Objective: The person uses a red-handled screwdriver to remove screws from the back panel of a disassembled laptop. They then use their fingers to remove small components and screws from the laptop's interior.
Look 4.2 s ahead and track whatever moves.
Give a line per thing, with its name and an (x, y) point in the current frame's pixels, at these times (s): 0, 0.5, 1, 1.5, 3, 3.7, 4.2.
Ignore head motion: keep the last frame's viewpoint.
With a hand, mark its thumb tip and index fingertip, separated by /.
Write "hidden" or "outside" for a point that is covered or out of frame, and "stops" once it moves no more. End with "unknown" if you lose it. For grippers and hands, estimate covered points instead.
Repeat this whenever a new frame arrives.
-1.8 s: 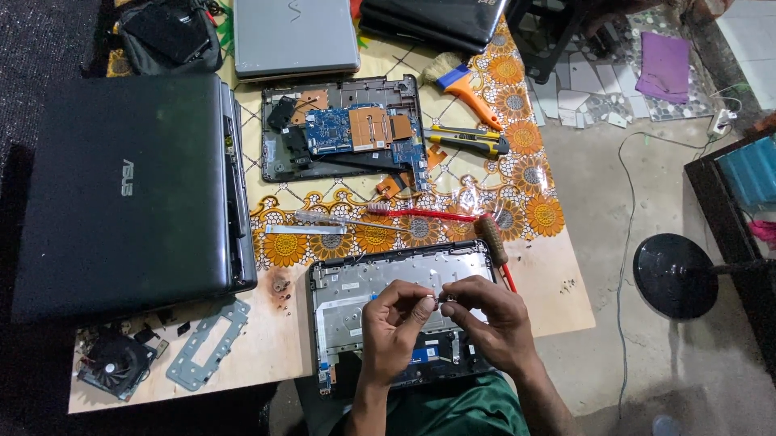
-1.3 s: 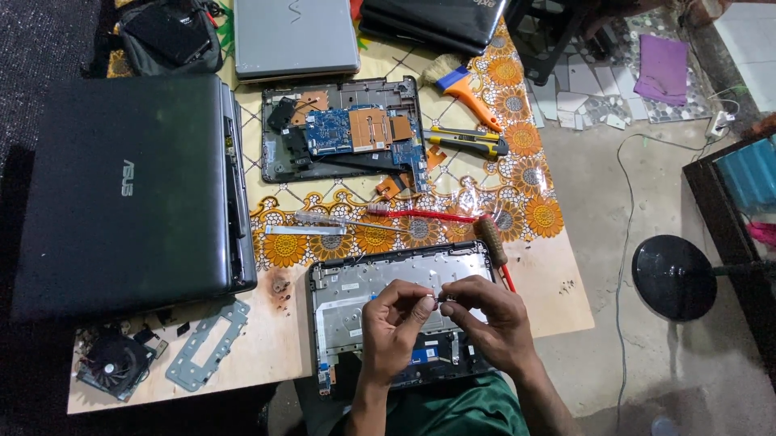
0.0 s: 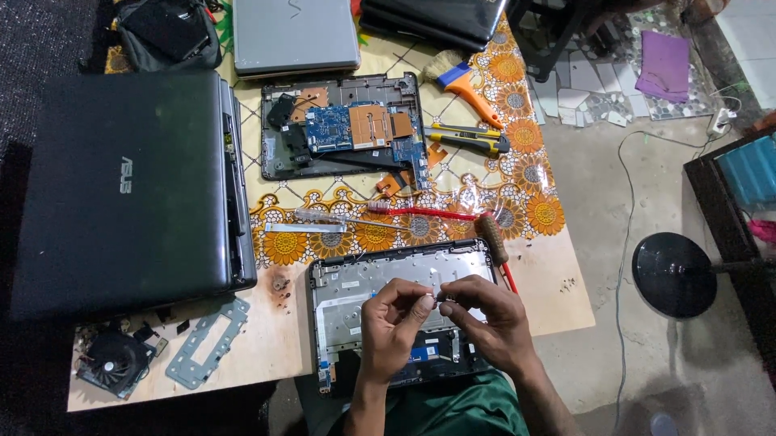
small black and metal laptop component: (438, 299) (437, 299) (446, 297) (445, 296) (490, 214) (463, 190) (456, 192)
left hand: (429, 299)/(433, 294) (430, 299)/(432, 294) (435, 306)/(438, 302) (433, 303)/(437, 296) (427, 316)/(429, 307) stops
right hand: (443, 309)/(440, 290) (442, 308)/(439, 292) (450, 306)/(449, 283) (453, 305)/(454, 281) (478, 218)/(476, 203) (462, 195)/(460, 187) (473, 254)/(470, 241)

